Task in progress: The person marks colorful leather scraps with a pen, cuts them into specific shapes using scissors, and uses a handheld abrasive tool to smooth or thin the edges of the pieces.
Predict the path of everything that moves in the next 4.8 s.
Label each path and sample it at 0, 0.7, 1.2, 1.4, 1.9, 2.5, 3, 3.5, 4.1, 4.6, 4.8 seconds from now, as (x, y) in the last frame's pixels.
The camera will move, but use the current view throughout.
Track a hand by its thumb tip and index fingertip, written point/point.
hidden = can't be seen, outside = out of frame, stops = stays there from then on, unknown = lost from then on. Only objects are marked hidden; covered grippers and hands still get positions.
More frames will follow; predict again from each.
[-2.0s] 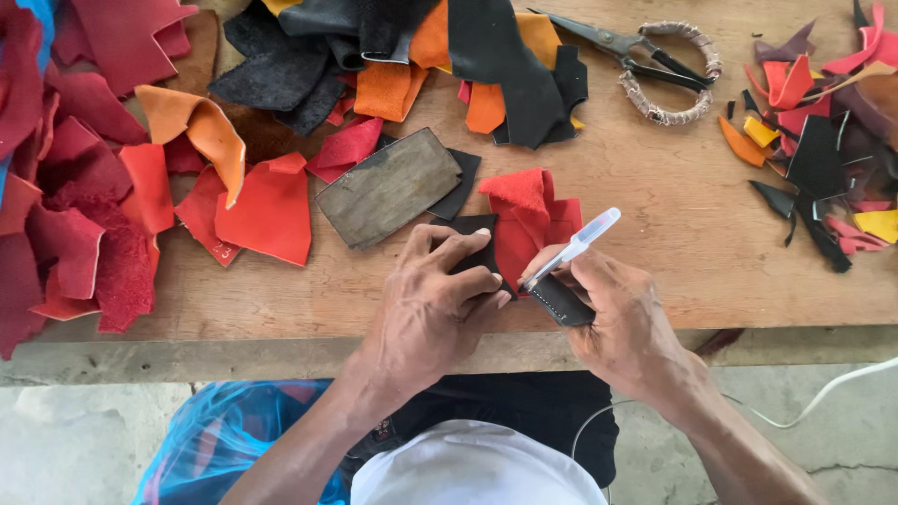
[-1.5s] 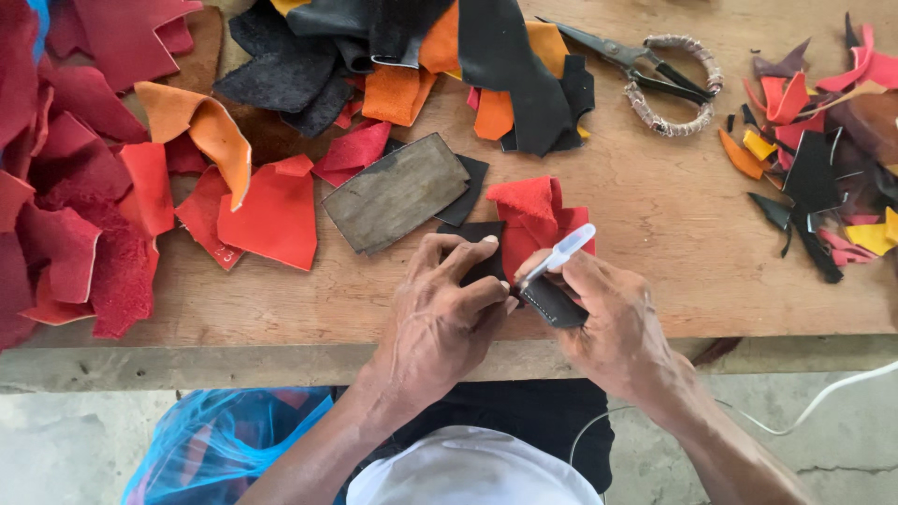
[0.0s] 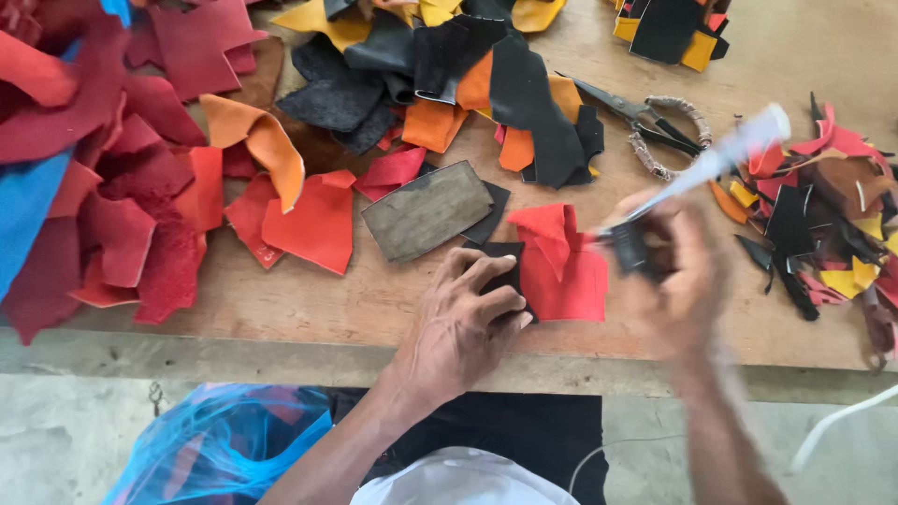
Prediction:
white ballpoint pen: (695, 171) (756, 234) stops
scissors with wrapped handle: (634, 116) (634, 116) (634, 116) (634, 116) (644, 108) (660, 112) (831, 124) (701, 376) (651, 369) (680, 337) (677, 332)
red leather piece: (560, 264) (560, 264) (560, 264) (560, 264) (560, 264) (560, 264) (560, 264) (600, 269) (632, 161) (691, 153) (685, 157)
black leather piece with curved edge: (498, 274) (511, 294) (529, 318) stops
left hand: (523, 322)/(516, 309) (471, 326)/(486, 293) (467, 332)/(498, 289) (514, 361)/(542, 335) (524, 364)/(540, 339) (533, 348)/(542, 329) (546, 313)/(527, 284) (578, 261)/(595, 261) (662, 221)/(678, 191) (765, 246)/(736, 198) (755, 248)/(729, 198)
right hand: (619, 238)/(622, 207) (721, 170)/(725, 142) (704, 150)/(694, 119) (692, 143)/(677, 109) (691, 133)/(681, 101) (694, 144)/(690, 126) (813, 144)/(811, 155) (735, 426)/(676, 401) (632, 389)/(619, 380) (655, 366)/(665, 345) (651, 355)/(661, 340)

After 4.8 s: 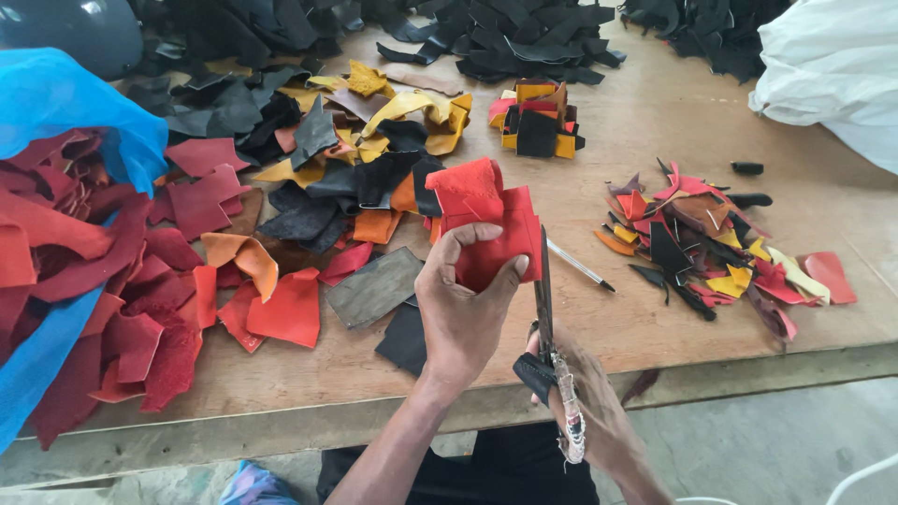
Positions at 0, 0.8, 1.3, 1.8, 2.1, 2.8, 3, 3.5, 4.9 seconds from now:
scissors with wrapped handle: (547, 346) (573, 335) (573, 343) (573, 355) (574, 367) (571, 387) (568, 388) (561, 386) (558, 384)
red leather piece: (487, 220) (522, 238) (526, 243) (519, 272) (519, 282) (496, 309) (495, 311) (503, 299) (510, 317)
left hand: (523, 259)/(496, 233) (555, 285)/(533, 249) (550, 287)/(535, 249) (516, 277)/(504, 262) (502, 251)/(514, 248) (490, 334)/(533, 277) (494, 339)/(535, 274) (499, 316)/(535, 253) (509, 354)/(557, 281)
right hand: (530, 368)/(535, 355) (556, 354)/(555, 351) (547, 355)/(550, 369) (555, 378)/(560, 385) (563, 391)/(556, 392) (572, 429)/(581, 406) (566, 432)/(576, 406) (574, 432)/(573, 411) (553, 427)/(558, 428)

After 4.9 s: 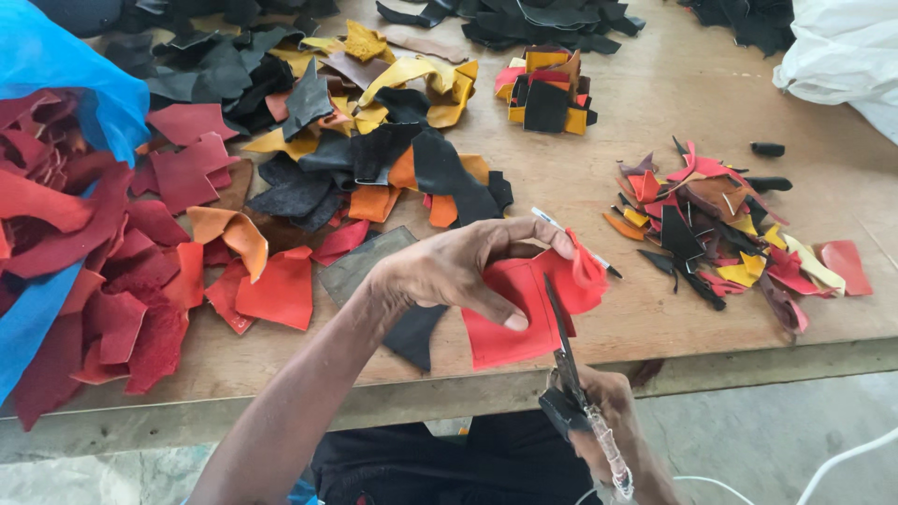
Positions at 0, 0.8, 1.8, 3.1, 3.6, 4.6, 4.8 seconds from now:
scissors with wrapped handle: (570, 372) (567, 369) (571, 382) (635, 383) (587, 366) (582, 330) (576, 324)
red leather piece: (526, 302) (532, 310) (556, 327) (567, 266) (529, 272) (514, 215) (514, 217)
left hand: (523, 340)/(577, 265) (525, 344)/(583, 275) (547, 361)/(601, 289) (559, 279)/(583, 215) (524, 290)/(539, 246) (541, 236)/(531, 199) (542, 239)/(533, 199)
right hand: (560, 413)/(565, 414) (563, 406)/(571, 391) (577, 426)/(569, 372) (614, 397)/(613, 399) (596, 366)/(592, 389) (560, 359)/(569, 341) (554, 351)/(567, 337)

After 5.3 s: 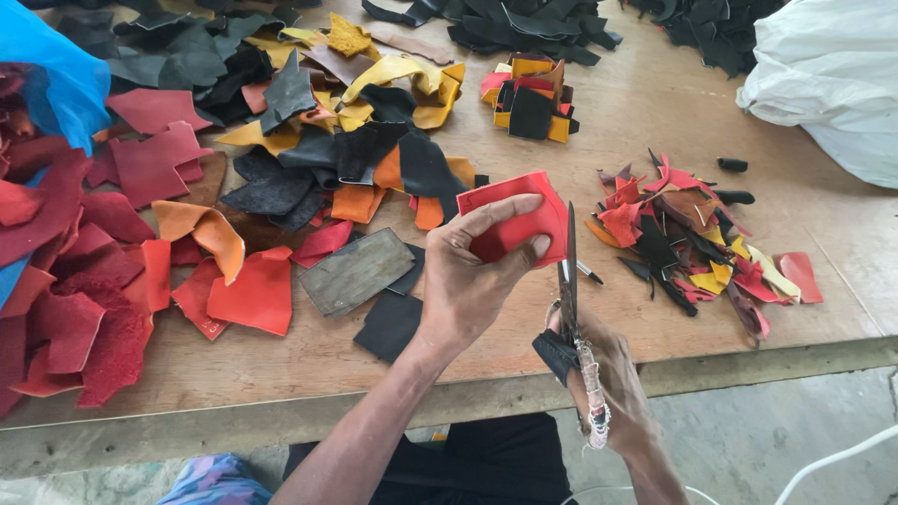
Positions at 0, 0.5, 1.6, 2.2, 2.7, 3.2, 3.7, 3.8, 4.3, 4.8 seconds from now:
scissors with wrapped handle: (570, 323) (573, 324) (577, 324) (575, 326) (582, 325) (587, 325) (616, 321) (634, 315) (674, 309) (532, 295)
red leather piece: (516, 222) (518, 224) (526, 241) (519, 243) (530, 254) (528, 258) (571, 252) (594, 258) (582, 253) (477, 256)
left hand: (547, 244)/(538, 201) (548, 248)/(543, 205) (551, 270)/(550, 220) (538, 273)/(545, 227) (549, 285)/(559, 241) (544, 293)/(557, 245) (577, 285)/(602, 249) (590, 287)/(616, 255) (576, 278)/(578, 203) (462, 269)/(463, 236)
right hand: (554, 350)/(560, 339) (555, 350)/(552, 344) (557, 334)/(558, 335) (562, 353)/(557, 341) (561, 338)/(568, 331) (569, 358)/(566, 349) (597, 358)/(591, 346) (612, 352)/(601, 336) (662, 343)/(667, 356) (528, 308)/(550, 308)

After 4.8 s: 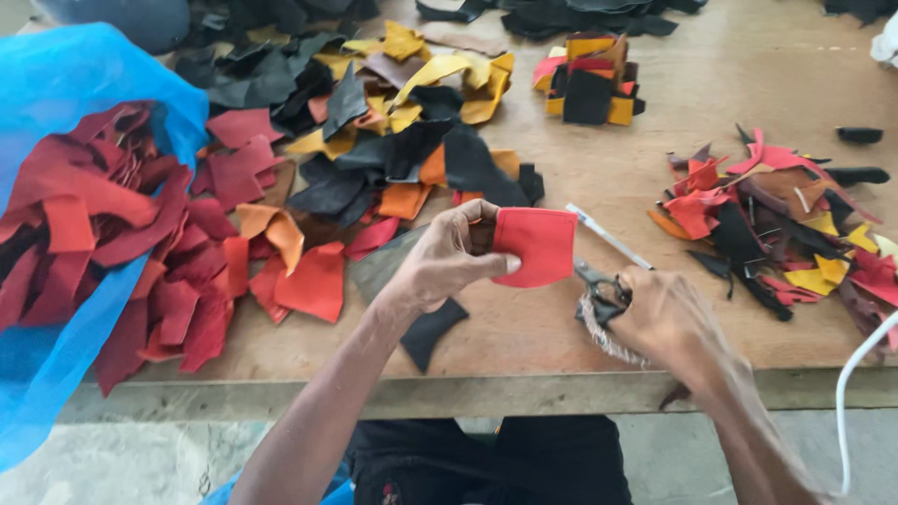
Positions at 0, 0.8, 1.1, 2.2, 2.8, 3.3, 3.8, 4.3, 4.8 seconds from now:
scissors with wrapped handle: (598, 286) (537, 249) stops
red leather piece: (533, 247) (525, 301) (530, 303) (535, 311) (532, 316) stops
black leather piece with curved edge: (432, 331) (432, 331) (440, 322) (462, 315) (456, 322) stops
left hand: (517, 261)/(520, 227) (425, 312)/(404, 294) (440, 342)/(415, 309) (469, 333)/(488, 309) (462, 326)/(485, 310) stops
right hand: (599, 299)/(626, 299) (540, 300)/(537, 270) (541, 307)/(545, 280) (546, 308)/(539, 277) (543, 311)/(533, 280) stops

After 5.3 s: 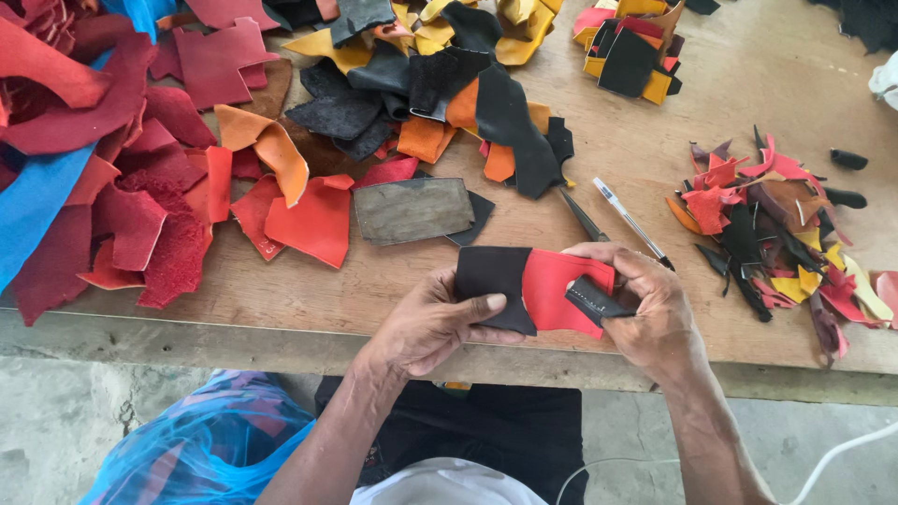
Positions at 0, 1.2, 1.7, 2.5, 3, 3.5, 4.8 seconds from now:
scissors with wrapped handle: (589, 226) (589, 226) (589, 226) (589, 226) (614, 253) (649, 254) (607, 343)
black leather piece with curved edge: (494, 286) (487, 279) (488, 281) (475, 269) (489, 280) (499, 278) (574, 274)
left hand: (498, 295)/(514, 278) (519, 305)/(518, 273) (500, 282)/(515, 269) (485, 274)/(493, 256) (498, 291)/(490, 259) (510, 276)/(504, 248) (588, 273)/(579, 242)
right hand: (572, 291)/(565, 259) (551, 303)/(557, 262) (554, 299)/(560, 258) (551, 293)/(559, 251) (653, 310)/(656, 268) (673, 314)/(665, 287) (604, 385)/(599, 353)

